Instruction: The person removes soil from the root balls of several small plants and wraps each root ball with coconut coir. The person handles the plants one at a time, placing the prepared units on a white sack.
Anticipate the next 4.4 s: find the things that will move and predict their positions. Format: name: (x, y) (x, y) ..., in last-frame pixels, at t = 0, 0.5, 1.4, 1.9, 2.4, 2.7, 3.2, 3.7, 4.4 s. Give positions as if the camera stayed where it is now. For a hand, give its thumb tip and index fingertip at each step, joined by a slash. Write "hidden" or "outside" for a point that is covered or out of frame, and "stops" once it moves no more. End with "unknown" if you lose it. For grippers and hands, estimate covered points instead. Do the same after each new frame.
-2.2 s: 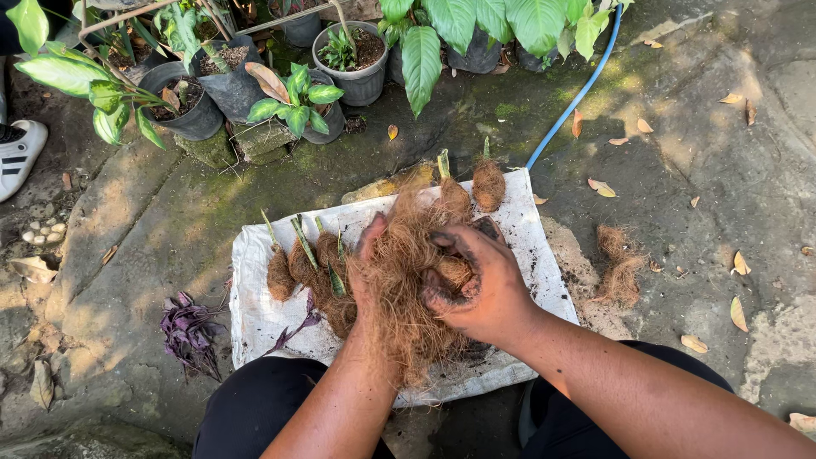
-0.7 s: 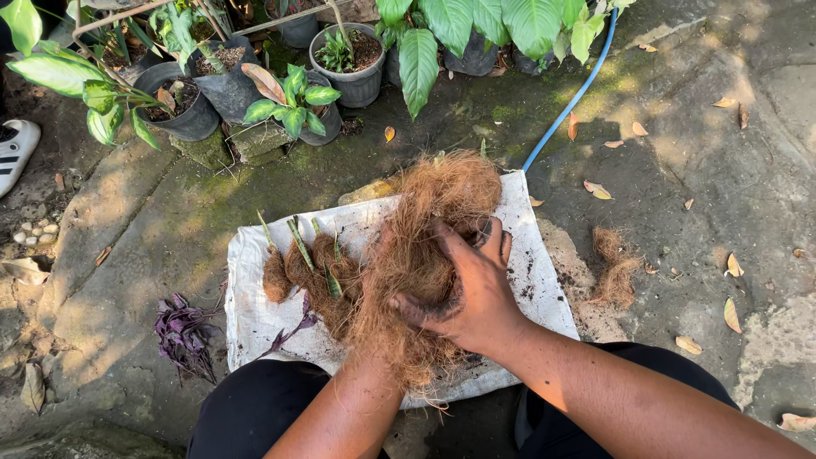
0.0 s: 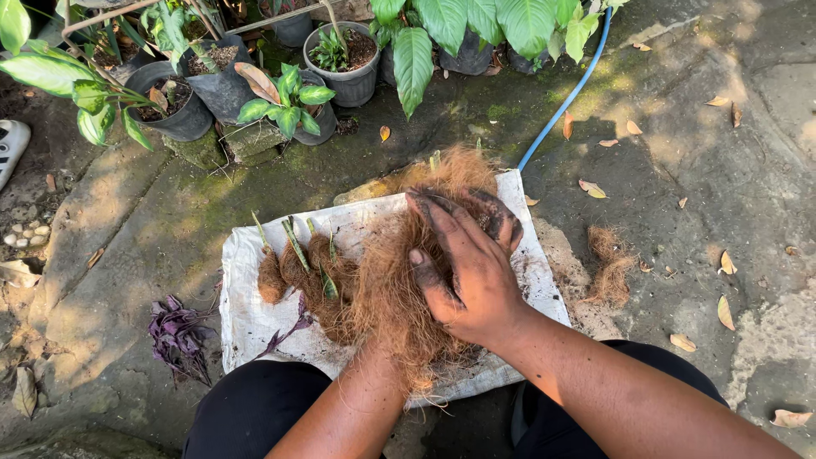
loose bunch of brown coconut coir: (405, 274) (401, 280) (386, 247) (401, 262) (409, 277) (407, 276) (408, 278) (422, 301) (511, 166)
left hand: (434, 213)/(473, 213) (418, 240)/(454, 231) (367, 235)/(404, 222) (383, 232)/(428, 223) (394, 236)/(441, 229) (381, 233)/(430, 223) (388, 232)/(441, 227) (390, 233)/(444, 228) (378, 222)/(412, 220)
right hand: (423, 259)/(423, 202) (428, 252)/(438, 219) (432, 312)/(424, 275) (474, 278)/(466, 247) (453, 322)/(433, 251) (452, 278)/(444, 242) (452, 292)/(441, 244) (483, 342)/(440, 237) (502, 236)/(519, 152)

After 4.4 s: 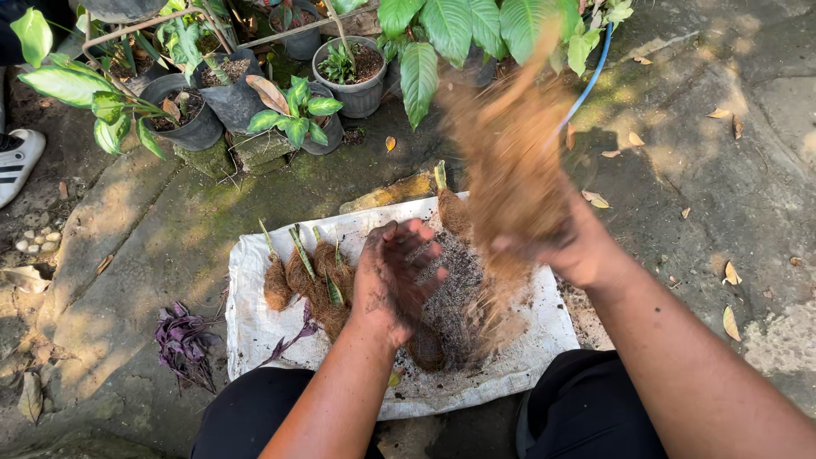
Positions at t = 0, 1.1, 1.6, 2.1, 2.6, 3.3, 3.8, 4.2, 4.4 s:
loose bunch of brown coconut coir: (513, 172) (405, 281) (403, 281) (412, 301) (409, 307) (407, 324) (400, 319) (389, 281) (395, 283)
left hand: (382, 226)/(415, 225) (380, 248)/(407, 231) (396, 259)/(422, 242) (433, 271)/(465, 258) (425, 263)/(457, 252) (411, 254)/(444, 243) (417, 249)/(445, 239) (347, 244)/(376, 222) (359, 247)/(388, 226)
right hand: (504, 241)/(521, 158) (480, 320)/(468, 288) (458, 318)/(446, 276) (439, 301)/(430, 255) (419, 285)/(434, 257) (441, 299)/(410, 261) (436, 293)/(428, 255) (458, 340)/(440, 298) (455, 335)/(443, 287)

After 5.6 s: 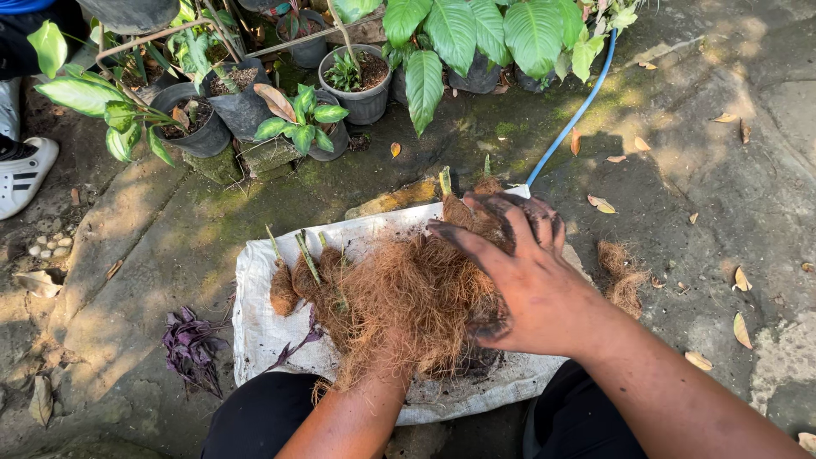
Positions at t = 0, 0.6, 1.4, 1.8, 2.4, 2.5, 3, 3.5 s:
loose bunch of brown coconut coir: (411, 300) (434, 325) (396, 275) (424, 314) (417, 338) (418, 342) (420, 331) (408, 294)
left hand: (366, 251)/(406, 227) (421, 250)/(453, 241) (365, 236)/(400, 209) (397, 259)/(422, 220) (418, 258)/(446, 228) (420, 259)/(452, 232) (396, 247)/(445, 212) (376, 246)/(415, 220)
right hand: (477, 339)/(439, 229) (489, 356)/(445, 292) (436, 373)/(401, 303) (434, 287)/(432, 247) (405, 305)/(434, 222) (401, 309)/(435, 220) (425, 293)/(455, 204) (459, 273)/(452, 248)

